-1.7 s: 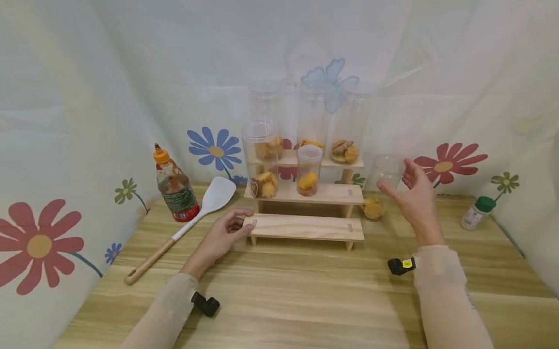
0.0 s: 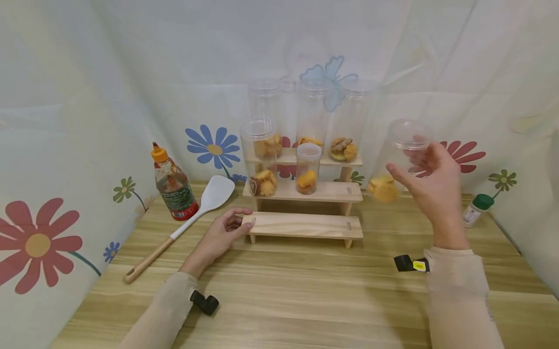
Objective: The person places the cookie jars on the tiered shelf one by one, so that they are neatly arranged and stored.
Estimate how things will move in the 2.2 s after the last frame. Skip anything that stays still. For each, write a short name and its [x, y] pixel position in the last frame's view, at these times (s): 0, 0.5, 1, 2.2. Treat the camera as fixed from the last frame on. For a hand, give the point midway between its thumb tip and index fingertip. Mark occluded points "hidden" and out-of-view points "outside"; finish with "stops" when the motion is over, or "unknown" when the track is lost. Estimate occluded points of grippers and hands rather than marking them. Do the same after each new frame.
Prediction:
clear plastic jar with yellow cookies: [397, 161] [367, 163] [356, 164] [351, 161]
right hand: [389, 152] [365, 154] [352, 159] [347, 169]

